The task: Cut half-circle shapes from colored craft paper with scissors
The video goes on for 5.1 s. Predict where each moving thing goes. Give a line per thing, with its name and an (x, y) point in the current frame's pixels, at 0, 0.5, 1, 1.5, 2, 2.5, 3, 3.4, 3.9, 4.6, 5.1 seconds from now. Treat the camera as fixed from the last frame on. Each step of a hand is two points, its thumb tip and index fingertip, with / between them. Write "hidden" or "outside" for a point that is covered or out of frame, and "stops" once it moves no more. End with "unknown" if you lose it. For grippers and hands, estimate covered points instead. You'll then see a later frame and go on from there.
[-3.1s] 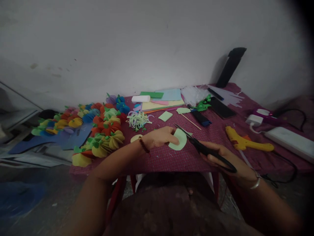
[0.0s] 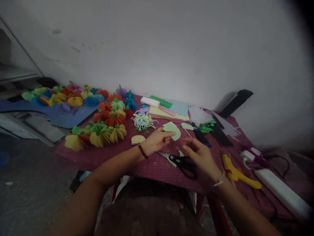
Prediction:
rounded light green paper cutout: (172, 130) (174, 141) (188, 125) stops
light green paper rectangle: (170, 126) (170, 126) (170, 126) (170, 126) (168, 127) (166, 124) (167, 129) (170, 137) (169, 135) (170, 135) (172, 138)
left hand: (178, 135)/(169, 133) (172, 140)/(166, 143) (173, 142)/(168, 143) (174, 143)/(169, 144) (176, 147)/(171, 148) (177, 149)/(171, 149) (169, 128)/(170, 135) (166, 136)/(167, 136) (170, 129)/(167, 129) (174, 136)/(169, 131) (174, 135)/(169, 131)
right hand: (181, 147)/(180, 143) (177, 140)/(178, 140) (193, 125)/(191, 126) (191, 124)/(191, 123) (173, 128)/(165, 125) (171, 126)/(164, 123) (174, 130)/(168, 124) (171, 146)/(170, 126) (170, 138)/(165, 131) (173, 139)/(167, 132) (172, 139)/(167, 133)

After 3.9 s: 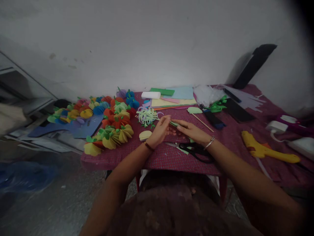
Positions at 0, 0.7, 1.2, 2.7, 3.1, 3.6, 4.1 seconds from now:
light green paper rectangle: (174, 125) (173, 124) (176, 126) (192, 118) (182, 124) (176, 131) (172, 132)
left hand: (173, 118)/(172, 119) (179, 124)/(174, 120) (178, 123)/(174, 120) (177, 113)/(177, 120) (178, 126)/(178, 128) (172, 134)/(174, 134) (172, 134)/(175, 134)
right hand: (176, 127)/(170, 121) (178, 127)/(172, 122) (178, 128)/(172, 123) (190, 121)/(180, 115) (190, 122)/(184, 114) (183, 132)/(181, 132) (194, 111)/(193, 111)

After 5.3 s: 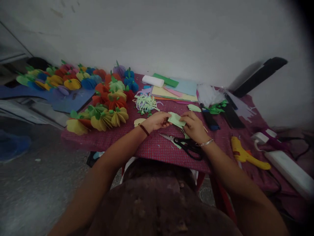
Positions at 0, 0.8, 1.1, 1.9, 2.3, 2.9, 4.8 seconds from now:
light green paper rectangle: (176, 119) (175, 120) (172, 122) (170, 123) stops
left hand: (172, 116)/(173, 119) (170, 122)/(167, 124) (163, 123)/(163, 124) (163, 123)/(163, 125) (164, 122)/(161, 124) stops
right hand: (185, 124)/(178, 123) (178, 123)/(180, 125) (180, 121)/(179, 122) (176, 124)/(176, 126) (175, 123)/(176, 124) (179, 120)/(177, 117) (245, 122)/(243, 111)

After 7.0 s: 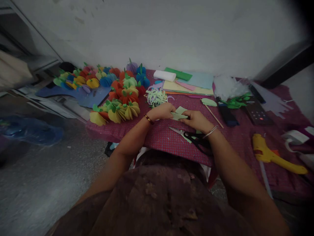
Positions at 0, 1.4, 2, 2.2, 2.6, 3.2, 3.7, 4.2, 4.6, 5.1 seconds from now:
light green paper rectangle: (179, 116) (182, 111) (179, 114) (179, 114) (182, 107) (181, 105) (182, 106) (189, 100) (193, 97) (198, 99)
left hand: (172, 116)/(171, 117) (177, 113)/(175, 111) (171, 114)/(172, 114) (171, 115)/(171, 115) (178, 112)/(176, 109) (179, 109)/(178, 106) (181, 108)/(179, 106) (186, 100)/(179, 106) (188, 101)/(179, 107) (197, 116)/(191, 110)
right hand: (181, 120)/(179, 119) (183, 115)/(185, 117) (188, 112)/(187, 113) (186, 113)/(186, 114) (194, 103)/(188, 109) (183, 111)/(183, 115) (185, 108)/(186, 115) (190, 103)/(190, 111) (193, 102)/(191, 109) (196, 104)/(194, 112)

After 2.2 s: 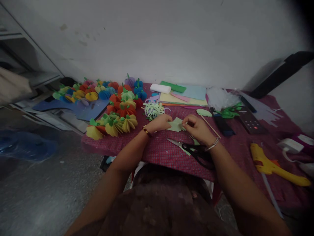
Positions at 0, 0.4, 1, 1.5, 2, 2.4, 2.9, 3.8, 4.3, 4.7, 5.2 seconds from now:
light green paper rectangle: (176, 126) (178, 120) (178, 118) (178, 119) (185, 113) (188, 110) (193, 113) (181, 112) (185, 113) (197, 113) (182, 113)
left hand: (168, 127)/(169, 127) (174, 124)/(173, 122) (175, 122)/(175, 119) (178, 120)/(175, 119) (181, 113)/(175, 119) (183, 114)/(175, 120) (193, 130)/(187, 123) (183, 115)/(177, 120) (190, 121)/(185, 118) (190, 128)/(190, 127) (184, 117)/(181, 117)
right hand: (183, 125)/(183, 126) (189, 116)/(185, 122) (179, 124)/(180, 127) (181, 121)/(183, 128) (186, 116)/(186, 123) (188, 115)/(187, 122) (191, 118)/(190, 125) (181, 120)/(180, 121) (184, 118)/(183, 121) (192, 120)/(190, 126) (183, 120)/(183, 123)

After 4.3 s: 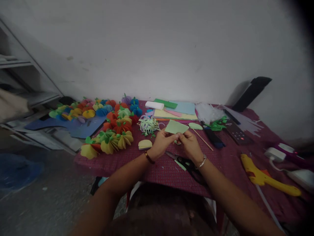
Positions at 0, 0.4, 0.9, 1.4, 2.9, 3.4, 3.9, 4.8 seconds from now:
black-handled scissors: (184, 163) (184, 163) (184, 163) (184, 163) (189, 146) (184, 145) stops
light green paper rectangle: (177, 128) (187, 127) (174, 128) (162, 121) (168, 120) (167, 123) stops
left hand: (181, 135)/(178, 132) (182, 142)/(182, 141) (176, 132)/(174, 131) (167, 124)/(162, 127) (171, 124)/(170, 125) (172, 125)/(169, 121) (174, 126)/(170, 121) (173, 126)/(170, 127)
right hand: (176, 132)/(176, 135) (183, 134)/(183, 139) (175, 134)/(175, 137) (179, 149)/(181, 151) (197, 163)/(179, 145) (181, 159)/(175, 145) (180, 156)/(175, 145) (177, 157)/(175, 144)

